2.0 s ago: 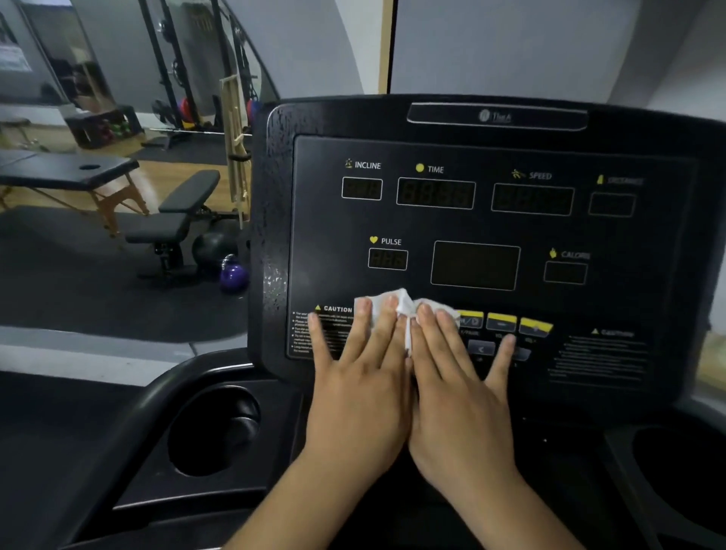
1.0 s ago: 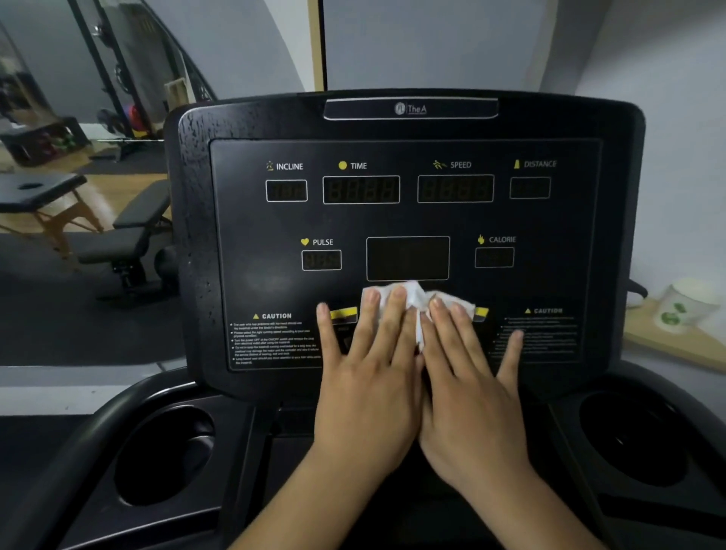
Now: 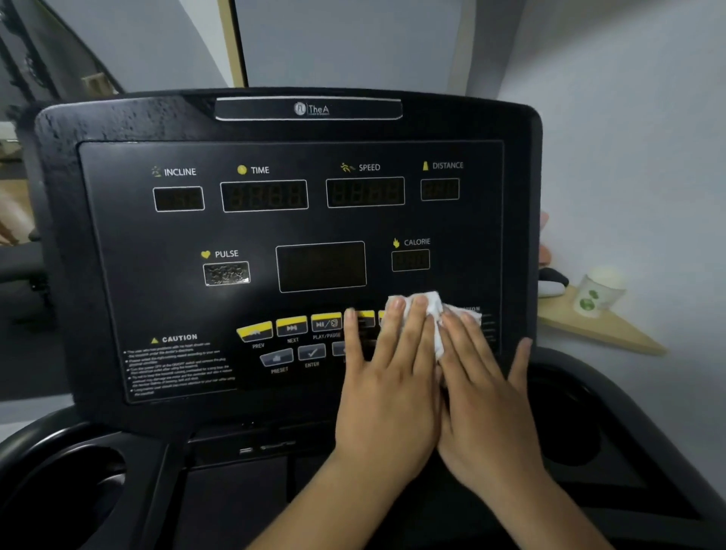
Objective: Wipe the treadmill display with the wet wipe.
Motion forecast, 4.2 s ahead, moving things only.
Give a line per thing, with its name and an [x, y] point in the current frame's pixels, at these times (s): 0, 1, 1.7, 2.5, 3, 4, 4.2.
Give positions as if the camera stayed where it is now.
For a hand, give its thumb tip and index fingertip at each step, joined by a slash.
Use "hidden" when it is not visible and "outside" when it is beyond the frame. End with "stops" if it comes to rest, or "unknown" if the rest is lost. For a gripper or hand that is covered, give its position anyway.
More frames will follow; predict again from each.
white wet wipe: [434, 314] [503, 329] [447, 340] [361, 337] [311, 343] [169, 361] [136, 366]
left hand: [434, 369]/[422, 315] [489, 395]/[483, 333] [421, 402]/[416, 345] [345, 404]/[340, 348] [297, 405]/[294, 349] [144, 413]/[146, 362] [117, 408]/[128, 361]
right hand: [436, 380]/[440, 320] [508, 365]/[510, 325] [447, 382]/[458, 335] [354, 395]/[373, 338] [307, 406]/[324, 343] [185, 439]/[195, 364] [153, 449]/[160, 368]

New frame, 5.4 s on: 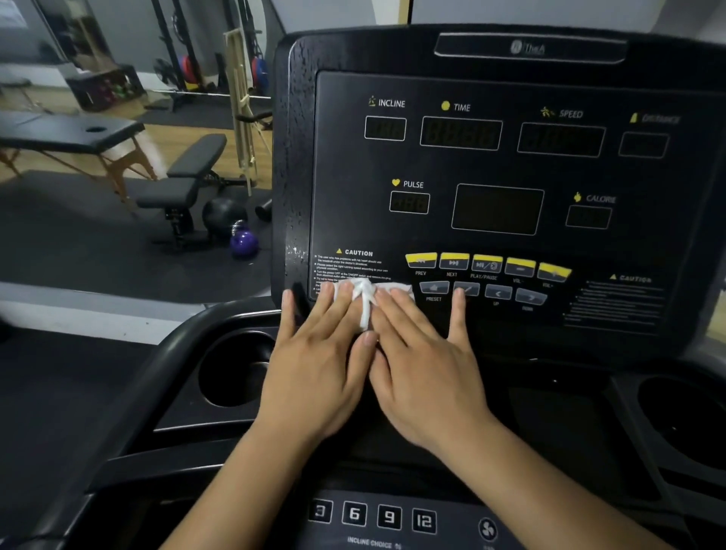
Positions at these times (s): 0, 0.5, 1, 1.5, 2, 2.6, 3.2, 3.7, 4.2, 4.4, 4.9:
white wet wipe: [364, 295] [409, 307] [459, 321] [513, 310] [571, 335] [619, 341] [431, 316] [340, 307] [506, 328] [585, 334] [667, 350]
left hand: [364, 331]/[358, 291] [418, 358]/[405, 313] [462, 369]/[448, 328] [519, 359]/[498, 319] [578, 389]/[553, 340] [619, 378]/[582, 348] [430, 336]/[403, 316] [347, 343]/[337, 319] [519, 385]/[489, 337] [599, 392]/[562, 343] [667, 400]/[634, 351]
right hand: [373, 347]/[375, 306] [423, 371]/[421, 325] [471, 375]/[470, 332] [524, 367]/[522, 328] [583, 384]/[578, 342] [646, 367]/[631, 346] [445, 351]/[443, 329] [358, 352]/[365, 322] [506, 382]/[517, 341] [583, 384]/[586, 352] [656, 400]/[661, 349]

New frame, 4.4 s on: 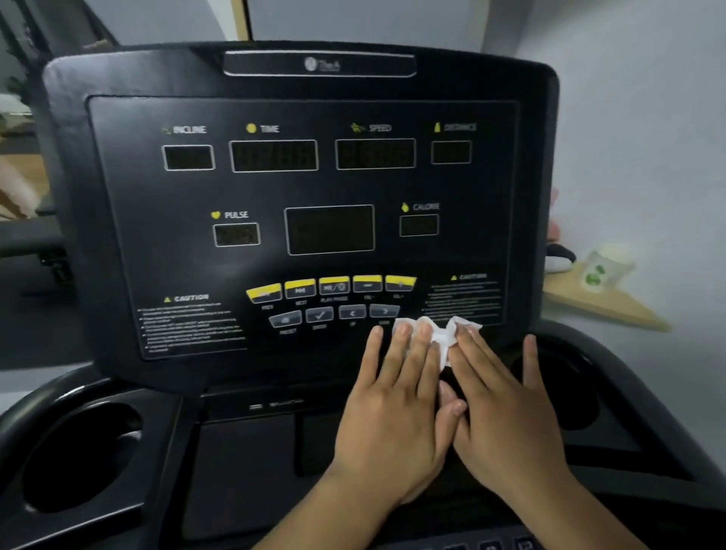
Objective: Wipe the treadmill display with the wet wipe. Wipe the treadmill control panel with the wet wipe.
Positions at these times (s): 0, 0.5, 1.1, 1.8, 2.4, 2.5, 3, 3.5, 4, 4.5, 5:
white wet wipe: [442, 336] [512, 336] [371, 357] [151, 397] [225, 454] [226, 446] [241, 380] [307, 369] [423, 360] [220, 384] [192, 435]
left hand: [452, 394]/[426, 348] [512, 387]/[488, 342] [370, 411]/[341, 376] [156, 446]/[171, 408] [206, 457]/[202, 456] [208, 450]/[201, 449] [162, 415]/[197, 390] [305, 404]/[316, 391] [401, 387]/[413, 370] [184, 423]/[194, 417] [175, 436]/[191, 456]
right hand: [444, 386]/[451, 350] [511, 384]/[510, 334] [385, 416]/[373, 362] [181, 468]/[176, 400] [243, 442]/[217, 436] [251, 429]/[230, 411] [289, 387]/[289, 382] [327, 397]/[321, 371] [444, 393]/[428, 363] [264, 406]/[233, 382] [221, 393]/[188, 403]

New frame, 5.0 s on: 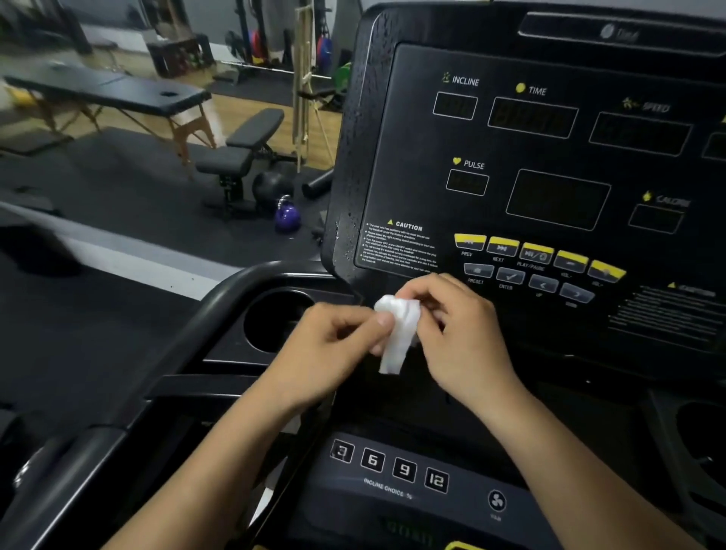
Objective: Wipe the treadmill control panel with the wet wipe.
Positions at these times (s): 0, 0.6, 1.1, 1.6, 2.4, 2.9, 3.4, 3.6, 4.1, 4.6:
white wet wipe: [397, 329] [364, 374] [370, 337] [391, 355] [408, 365] [413, 382] [412, 354] [409, 388] [411, 367] [400, 362]
left hand: [395, 322]/[393, 344] [340, 351]/[346, 347] [358, 360]/[369, 354] [387, 406]/[379, 369] [423, 420]/[423, 368] [407, 418]/[399, 392] [408, 407]/[402, 367] [398, 439]/[385, 413] [412, 402]/[406, 359] [394, 409]/[378, 379]
right hand: [418, 308]/[399, 304] [390, 367]/[385, 366] [363, 381]/[356, 346] [389, 389]/[381, 367] [412, 402]/[397, 367] [412, 404]/[402, 374] [417, 389]/[405, 363] [414, 430]/[399, 394] [409, 392]/[399, 376] [388, 407]/[389, 380]

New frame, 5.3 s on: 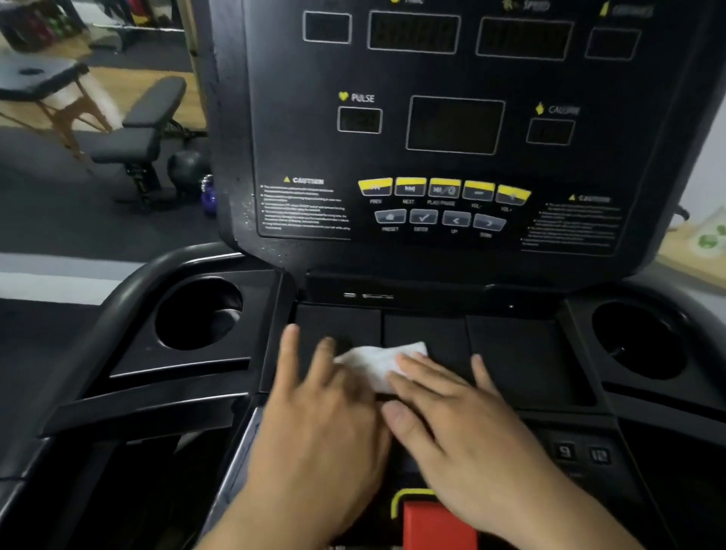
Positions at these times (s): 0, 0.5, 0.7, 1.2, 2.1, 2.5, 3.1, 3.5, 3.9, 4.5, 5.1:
white wet wipe: [380, 364] [505, 341] [510, 325] [540, 325] [530, 341] [527, 337] [533, 344] [541, 359] [544, 365] [467, 384] [272, 367]
left hand: [381, 416]/[368, 391] [521, 404]/[499, 366] [540, 384]/[532, 323] [549, 370]/[543, 321] [555, 383]/[524, 347] [558, 384]/[529, 341] [553, 405]/[541, 353] [541, 391]/[542, 372] [529, 391]/[536, 376] [463, 413]/[467, 396] [264, 421]/[269, 391]
right hand: [400, 401]/[384, 359] [532, 369]/[506, 331] [534, 349]/[504, 317] [555, 332]/[537, 322] [546, 354]/[534, 329] [550, 362]/[536, 343] [565, 377]/[524, 337] [589, 385]/[522, 367] [579, 397]/[519, 377] [459, 426]/[446, 386] [239, 441]/[266, 363]

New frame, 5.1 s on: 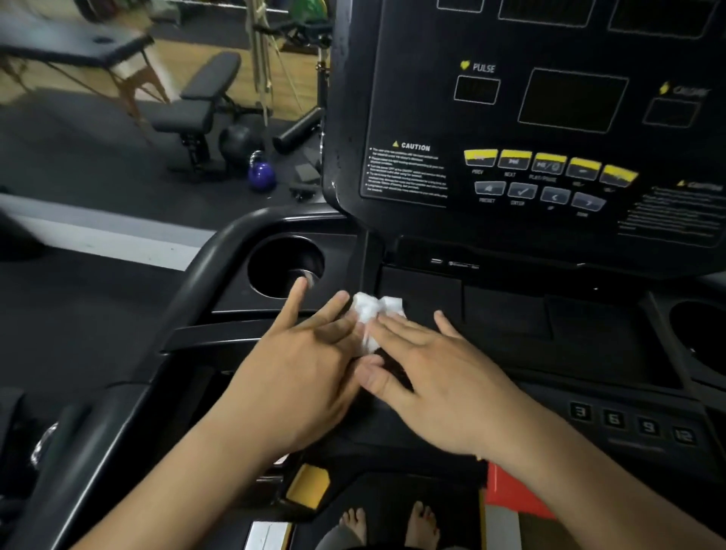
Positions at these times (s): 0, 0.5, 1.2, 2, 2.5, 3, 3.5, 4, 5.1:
white wet wipe: [373, 314] [365, 322] [351, 380] [362, 425] [363, 423] [381, 407] [371, 456] [372, 445] [409, 381]
left hand: [367, 359]/[359, 339] [359, 347]/[373, 319] [335, 441]/[349, 383] [340, 491]/[359, 437] [345, 491]/[352, 437] [348, 459]/[352, 435] [353, 464]/[344, 460] [351, 483]/[367, 425] [410, 431]/[400, 351]
right hand: [360, 367]/[363, 311] [346, 364]/[351, 323] [340, 462]/[348, 389] [342, 524]/[359, 447] [358, 521]/[370, 441] [388, 490]/[387, 444] [383, 485]/[381, 482] [386, 474]/[385, 423] [424, 433]/[427, 368]

